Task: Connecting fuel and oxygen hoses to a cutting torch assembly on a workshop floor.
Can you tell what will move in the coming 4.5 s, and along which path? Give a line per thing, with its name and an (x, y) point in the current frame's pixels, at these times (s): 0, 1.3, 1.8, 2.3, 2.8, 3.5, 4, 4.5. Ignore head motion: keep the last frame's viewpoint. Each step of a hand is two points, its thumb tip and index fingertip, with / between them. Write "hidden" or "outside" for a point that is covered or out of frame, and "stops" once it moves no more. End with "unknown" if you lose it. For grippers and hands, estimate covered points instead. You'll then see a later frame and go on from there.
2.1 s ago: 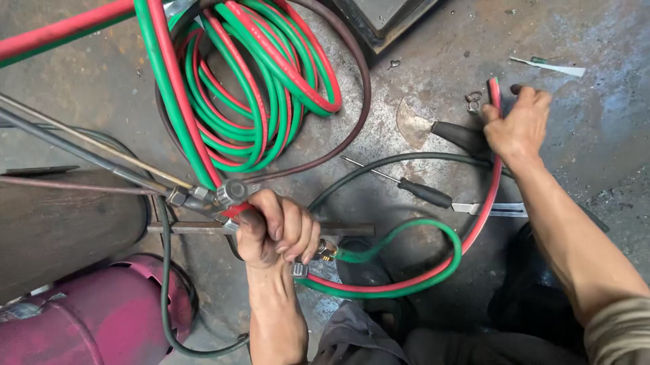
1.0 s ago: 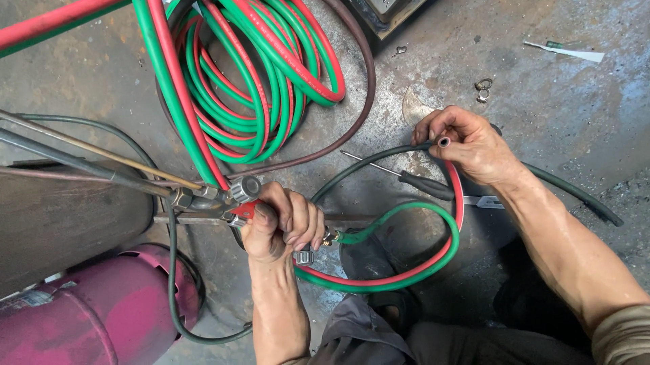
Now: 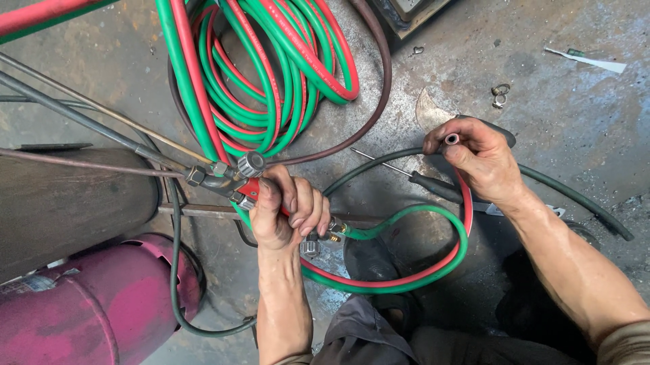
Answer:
cutting torch with red handle: (247, 190) (244, 180) (256, 158) (269, 155) (280, 149) (293, 135) stops
red fuel hose: (466, 195) (459, 198) (467, 208) (450, 145) (450, 145) (463, 205) (425, 218) (421, 224)
green oxygen hose: (396, 215) (394, 216) (387, 213) (375, 192) (384, 185) (375, 165) stops
black-handled screwdriver: (416, 177) (416, 177) (416, 177) (397, 170) (456, 170) (469, 156) (495, 153) (529, 148)
left hand: (257, 187)/(286, 205) (254, 174)/(284, 196) (272, 146)/(295, 166) (294, 139)/(302, 151) (303, 144)/(297, 158) (431, 176)/(425, 145) (434, 185)/(433, 163) (441, 192)/(445, 162)
right hand: (449, 153)/(442, 142) (440, 157)/(434, 145) (422, 151)/(427, 109) (402, 183)/(411, 169) (459, 180)/(460, 173) (455, 176)/(452, 159) unknown

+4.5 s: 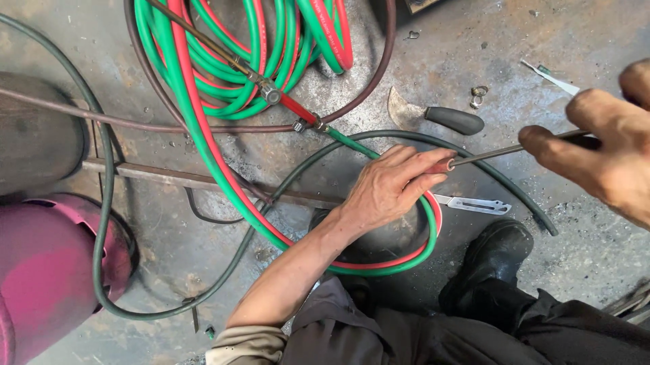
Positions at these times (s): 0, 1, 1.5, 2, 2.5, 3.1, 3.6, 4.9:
cutting torch with red handle: (282, 99) (282, 99) (282, 99) (282, 99) (282, 99) (270, 104) (236, 170) (284, 205)
red fuel hose: (435, 208) (466, 203) (449, 172) (450, 171) (475, 138) stops
green oxygen hose: (357, 147) (357, 147) (357, 147) (357, 147) (357, 147) (354, 153) (389, 182) (395, 266)
black-handled screwdriver: (528, 146) (511, 145) (555, 72) (469, 132) (488, 117) (512, 132) stops
left hand: (439, 180)/(449, 151) (440, 175)/(442, 154) (381, 148)/(386, 139) (401, 160)/(397, 142) (323, 139)/(313, 129) (262, 73)/(277, 79) (159, 170)/(264, 94) (351, 237)/(409, 212)
right hand: (569, 159)/(523, 130) (550, 159)/(526, 131) (558, 90)/(547, 79) (472, 142)/(471, 133) (494, 125)/(496, 118) (359, 156)/(352, 141) (393, 189)/(395, 167) (412, 250)/(405, 273)

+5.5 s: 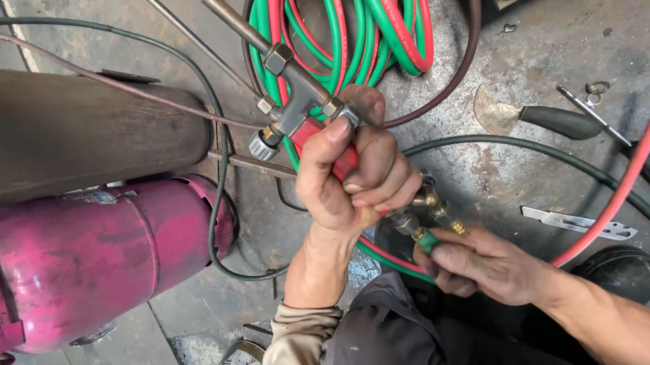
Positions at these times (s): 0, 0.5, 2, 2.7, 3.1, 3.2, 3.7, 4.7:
cutting torch with red handle: (308, 134) (351, 135) (621, 277) (593, 285) (611, 252) (599, 237) (612, 226) (614, 272)
green oxygen hose: (430, 243) (435, 190) (468, 206) (484, 265) (500, 230) (500, 221) (510, 246) (501, 246)
left hand: (332, 119)/(374, 128) (378, 110)/(390, 121) (462, 217)/(459, 193) (473, 276)/(476, 239) (483, 238)/(478, 241) (480, 220)/(476, 240) (489, 242)/(514, 286) (480, 255)/(455, 233)
right hand: (442, 256)/(428, 276) (425, 202)/(443, 192) outside/(614, 269) (579, 303)/(580, 298) (585, 278)/(592, 248) (592, 253)/(610, 233) (630, 240)/(614, 207) (583, 287)/(609, 276)

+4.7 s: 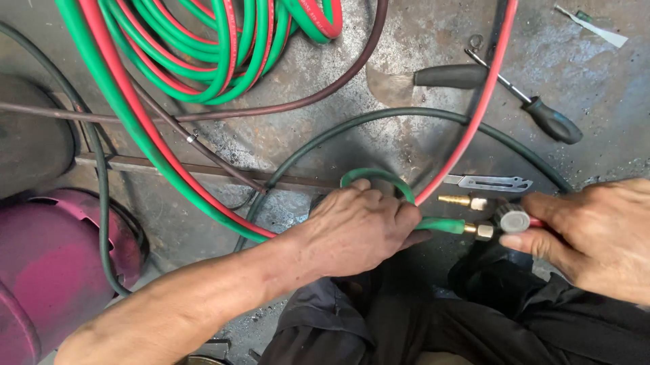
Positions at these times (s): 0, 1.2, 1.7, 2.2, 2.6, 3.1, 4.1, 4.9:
cutting torch with red handle: (533, 221) (499, 228) (493, 196) (501, 214) (491, 222) (504, 191) (499, 179) (498, 222)
green oxygen hose: (439, 225) (381, 157) (383, 153) (374, 148) (355, 144) (422, 194) (434, 187) (444, 205)
left hand: (421, 239)/(392, 219) (439, 256)/(417, 238) (422, 228)/(411, 210) (421, 212)/(408, 200) (414, 195)/(411, 182) (428, 215)/(430, 186) (441, 210)/(419, 187) (437, 225)/(422, 208)
right hand: (511, 242)/(529, 225) (496, 245)/(497, 215) (477, 214)/(479, 210) (476, 189)/(481, 209) (467, 187)/(472, 216) (474, 222)/(481, 178) (493, 190)/(506, 171) (485, 209)/(498, 218)

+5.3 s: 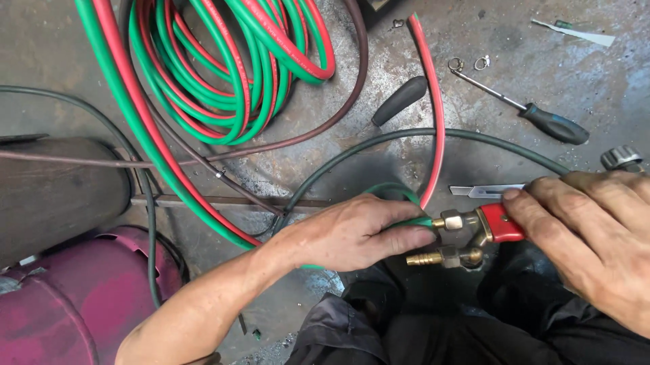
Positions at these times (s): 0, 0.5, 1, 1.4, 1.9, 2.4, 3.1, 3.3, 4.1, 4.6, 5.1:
cutting torch with red handle: (505, 222) (511, 237) (561, 271) (554, 297) (497, 199) (495, 228) (494, 187) (485, 204) (536, 274) (463, 166) (374, 112)
green oxygen hose: (416, 222) (418, 246) (433, 253) (391, 181) (414, 204) (426, 224) (423, 204) (418, 220) (403, 179) (339, 167) (408, 203)
left hand: (425, 240)/(420, 233) (420, 265)/(402, 240) (416, 255)/(407, 240) (431, 253)/(421, 234) (422, 227)/(414, 200) (419, 237)/(400, 214) (421, 222)/(402, 208) (425, 238)/(413, 225) (406, 253)/(404, 238) (473, 212)/(445, 124) (396, 145)/(361, 83)
right hand: (537, 232)/(504, 185) (506, 255)/(504, 226) (511, 267)/(507, 277) (512, 264)/(507, 291) (495, 228)/(492, 175) (496, 244)/(491, 209) (490, 210)/(499, 180) (491, 225)/(482, 187) (480, 250)/(505, 275) (452, 148)/(477, 139) (416, 220)/(448, 190)

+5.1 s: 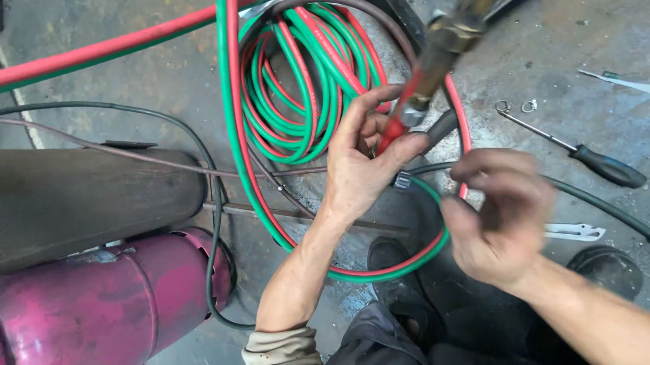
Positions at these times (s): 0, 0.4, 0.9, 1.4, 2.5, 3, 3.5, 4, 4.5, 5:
cutting torch with red handle: (406, 114) (208, 177) (243, 177) (275, 175) (270, 213) (273, 163) (258, 211) (286, 238) (289, 170) (257, 190)
green oxygen hose: (430, 191) (403, 164) (403, 199) (427, 204) (424, 212) (407, 250) (422, 196) (414, 239) (418, 258) (423, 173)
left hand: (422, 140)/(398, 91) (212, 150)/(275, 112) (285, 155)/(296, 140) (326, 175)/(347, 172) (335, 205)/(363, 208) (316, 187)/(342, 195) (300, 197)/(328, 190) (346, 239)/(375, 249) (336, 194)/(364, 214) (297, 151)/(327, 160)
right hand: (433, 198)/(461, 171) (407, 170)/(414, 144) (418, 203)/(419, 196) (438, 188)/(429, 220) (442, 199)/(431, 216) (420, 245)/(412, 269) (429, 193)/(431, 182) (426, 219)/(428, 255) (423, 235)/(422, 274) (423, 178)/(429, 158)

